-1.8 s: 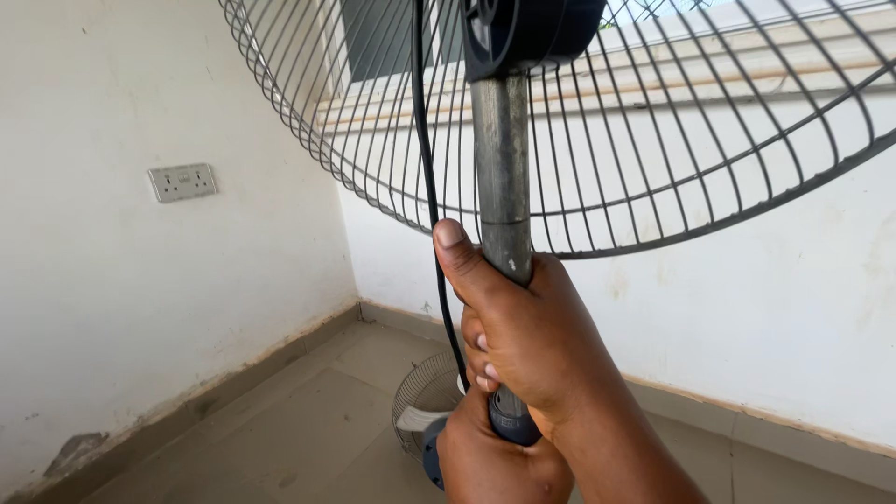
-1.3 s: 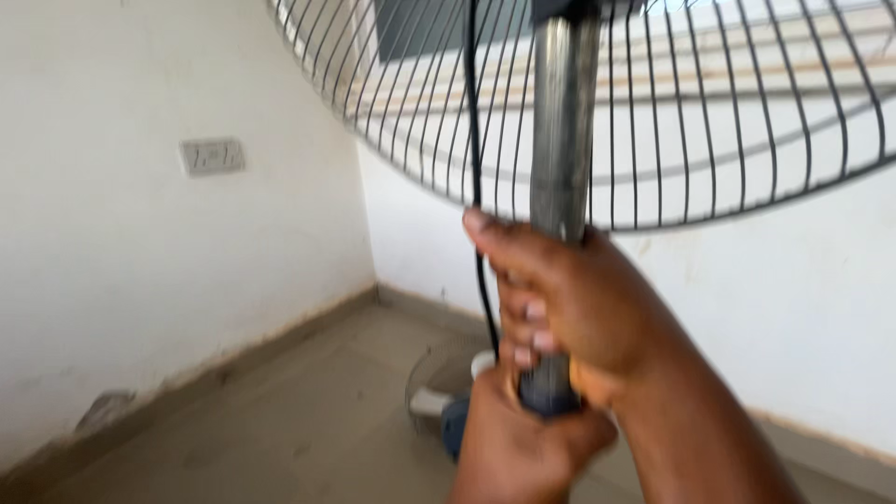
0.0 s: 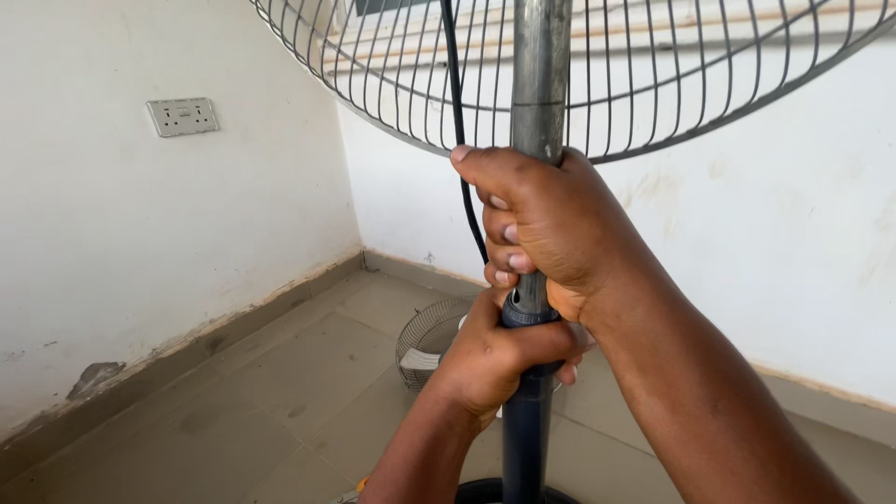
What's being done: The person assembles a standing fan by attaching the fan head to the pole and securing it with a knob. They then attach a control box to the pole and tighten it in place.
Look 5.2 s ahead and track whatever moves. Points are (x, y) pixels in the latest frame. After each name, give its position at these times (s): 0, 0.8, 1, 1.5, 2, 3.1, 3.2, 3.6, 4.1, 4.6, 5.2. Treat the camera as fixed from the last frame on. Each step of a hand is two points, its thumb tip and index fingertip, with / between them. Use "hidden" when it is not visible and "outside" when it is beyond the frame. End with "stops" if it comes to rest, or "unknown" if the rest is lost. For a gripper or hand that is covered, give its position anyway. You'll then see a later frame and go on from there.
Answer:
standing fan head with wire grille and metal pole: (540, 56) (541, 46) (544, 56) (537, 37) (527, 19) outside outside outside outside outside outside
left hand: (574, 338)/(570, 334) (577, 367)/(566, 340) (573, 377)/(572, 347) (590, 292)/(538, 287) (577, 328)/(561, 324) (589, 288)/(535, 278) (604, 281)/(576, 276) (591, 297)/(574, 248) (579, 289)/(562, 288) (565, 296)/(553, 286) (568, 299)/(553, 301)
right hand: (461, 161)/(512, 205) (470, 179)/(530, 207) (484, 175)/(552, 214) (447, 124)/(502, 188) (459, 203)/(504, 194) (490, 170)/(495, 186) (501, 149)/(511, 169) (488, 139)/(547, 186) (476, 145)/(505, 185) (444, 147)/(488, 188) (438, 152)/(496, 190)

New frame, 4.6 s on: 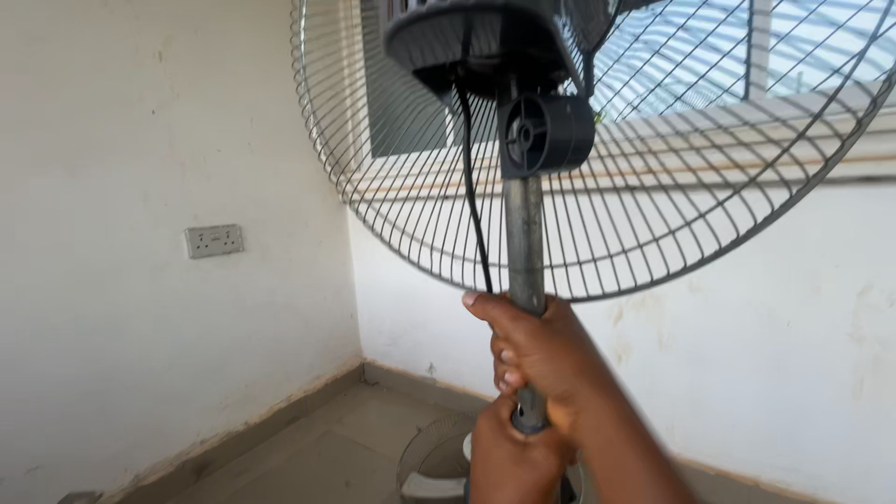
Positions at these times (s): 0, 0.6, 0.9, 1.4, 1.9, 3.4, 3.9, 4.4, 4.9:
standing fan head with wire grille and metal pole: (532, 133) (518, 140) (510, 148) (516, 180) (511, 171) (521, 212) (517, 152) (508, 140) (501, 144)
left hand: (571, 425)/(559, 414) (575, 429)/(561, 430) (563, 413)/(549, 431) (568, 432)/(544, 430) (559, 427)/(540, 436) (581, 440)/(543, 438) (540, 370)/(532, 388) (535, 382)/(532, 402) (559, 392)/(520, 397)
right hand: (471, 303)/(505, 336) (468, 309)/(513, 339) (471, 304)/(490, 332) (525, 300)/(503, 335) (496, 289)/(494, 328) (517, 287)/(499, 323) (510, 360)/(507, 355) (516, 379)/(520, 358) (468, 294)/(493, 309)

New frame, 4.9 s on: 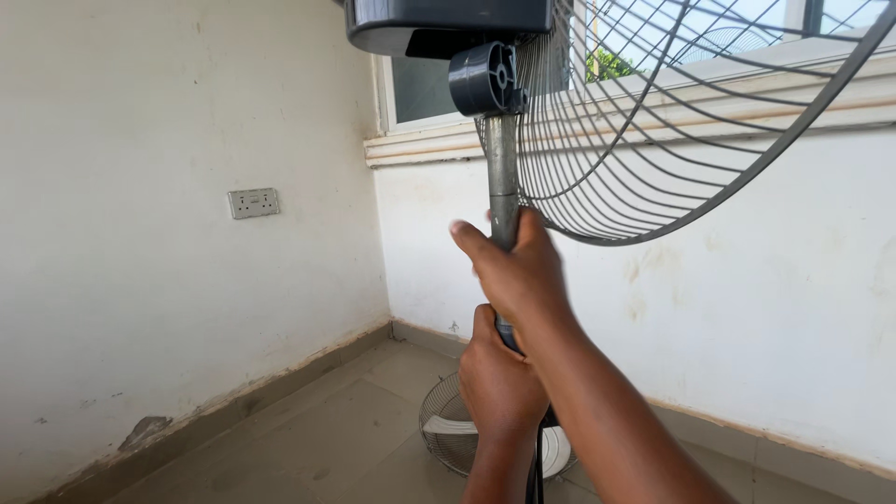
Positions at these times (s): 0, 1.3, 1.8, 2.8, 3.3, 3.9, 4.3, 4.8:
standing fan head with wire grille and metal pole: (494, 91) (491, 78) (513, 134) hidden hidden hidden (475, 203) (475, 203)
left hand: (549, 328)/(514, 332) (541, 330)/(516, 312) (548, 392)/(504, 348) unknown
right hand: (463, 236)/(488, 251) (453, 236)/(468, 265) (481, 275)/(508, 275) unknown

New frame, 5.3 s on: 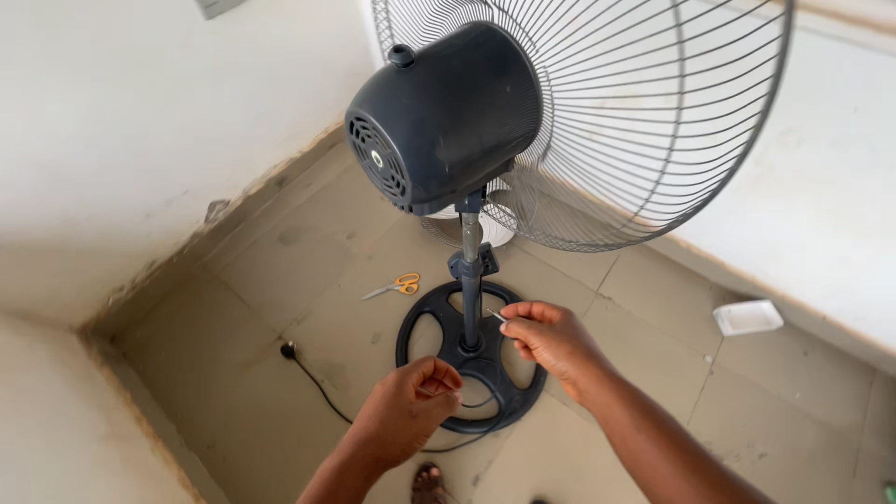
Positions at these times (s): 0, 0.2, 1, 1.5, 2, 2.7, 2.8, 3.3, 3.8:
dark control box with cord: (483, 260) (483, 260) (483, 260) (440, 242) (404, 238) (433, 242) stops
black knob with metal screw: (504, 319) (501, 299) (500, 299) (501, 283) (489, 273) (487, 260) (483, 258) (472, 254) (470, 253)
left hand: (452, 397)/(450, 391) (427, 364)/(432, 359) (447, 261)/(446, 227) (451, 259)/(433, 240) (417, 244)/(402, 240) (440, 259)/(428, 241) (441, 259)/(430, 243) (438, 259)/(424, 245) (437, 245)/(431, 249)
right hand: (503, 327)/(499, 319) (500, 307)/(500, 302) (502, 306)/(500, 306) (504, 290)/(504, 289) (491, 278)/(490, 267) (482, 267)/(492, 251) (479, 267)/(488, 250) (473, 262)/(478, 245) (471, 261)/(478, 245)

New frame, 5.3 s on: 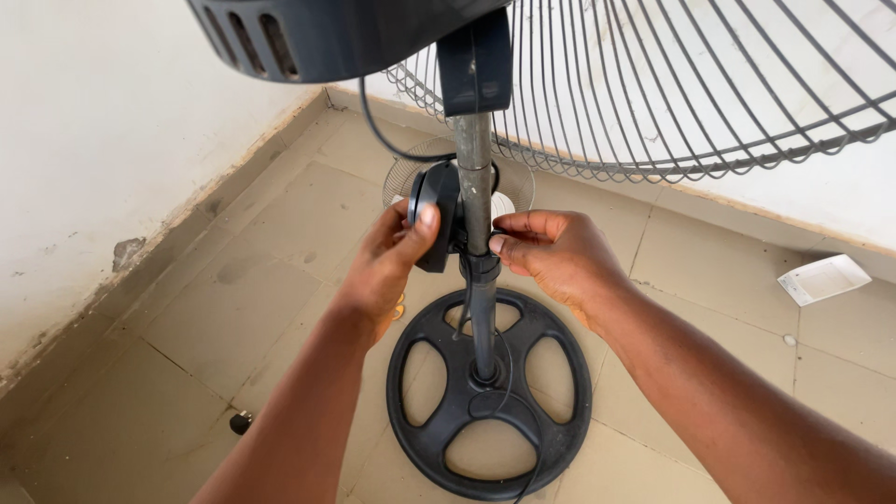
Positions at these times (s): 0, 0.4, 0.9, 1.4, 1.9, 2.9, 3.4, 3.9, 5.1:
left hand: (431, 208)/(442, 205) (423, 200)/(425, 196) (410, 190)/(443, 190) (411, 188)/(428, 190) (418, 186)/(441, 188) (420, 181)/(441, 186) (426, 178)/(450, 190) (403, 186)/(441, 192) (421, 179)/(432, 211)
right hand: (492, 242)/(496, 227) (497, 259)/(501, 231) (501, 204)/(510, 270) (506, 230)/(505, 242) (514, 241)/(515, 218) (504, 246)/(511, 232) (514, 211)/(515, 274) (500, 234)/(499, 222) (507, 236)/(504, 230)

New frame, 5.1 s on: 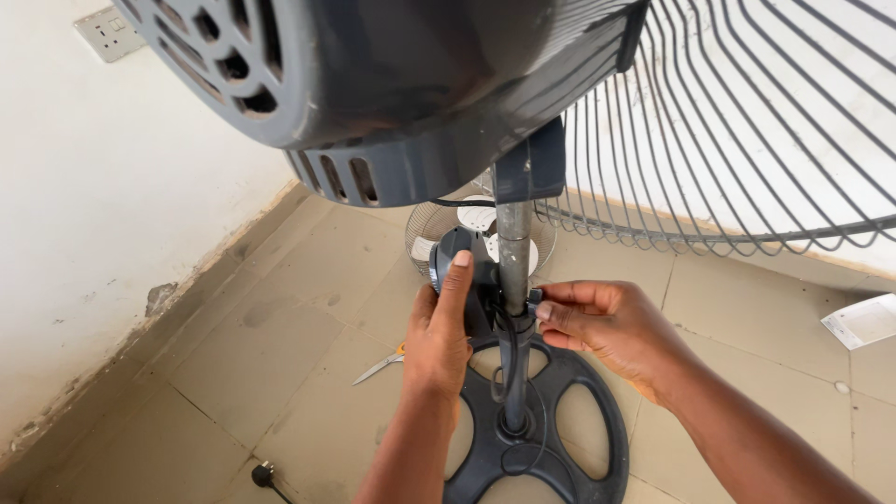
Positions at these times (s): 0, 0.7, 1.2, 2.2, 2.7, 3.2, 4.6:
dark control box with cord: (465, 280) (460, 280) (463, 284) (438, 278) (442, 290) (447, 297) (443, 305)
black knob with metal screw: (535, 298) (533, 300) (534, 301) (527, 306) (539, 299) (545, 305) (562, 312)
left hand: (460, 261)/(465, 280) (440, 272)/(458, 279) (448, 277)/(462, 283) (413, 258)/(439, 271) (407, 277)/(427, 290) (413, 285)/(434, 297) (418, 291)/(431, 300)
right hand: (545, 309)/(540, 299) (538, 304)/(533, 298) (531, 315)/(537, 294) (526, 308)/(537, 314) (541, 306)/(539, 302) (547, 317)/(539, 291) (560, 330)/(558, 298)

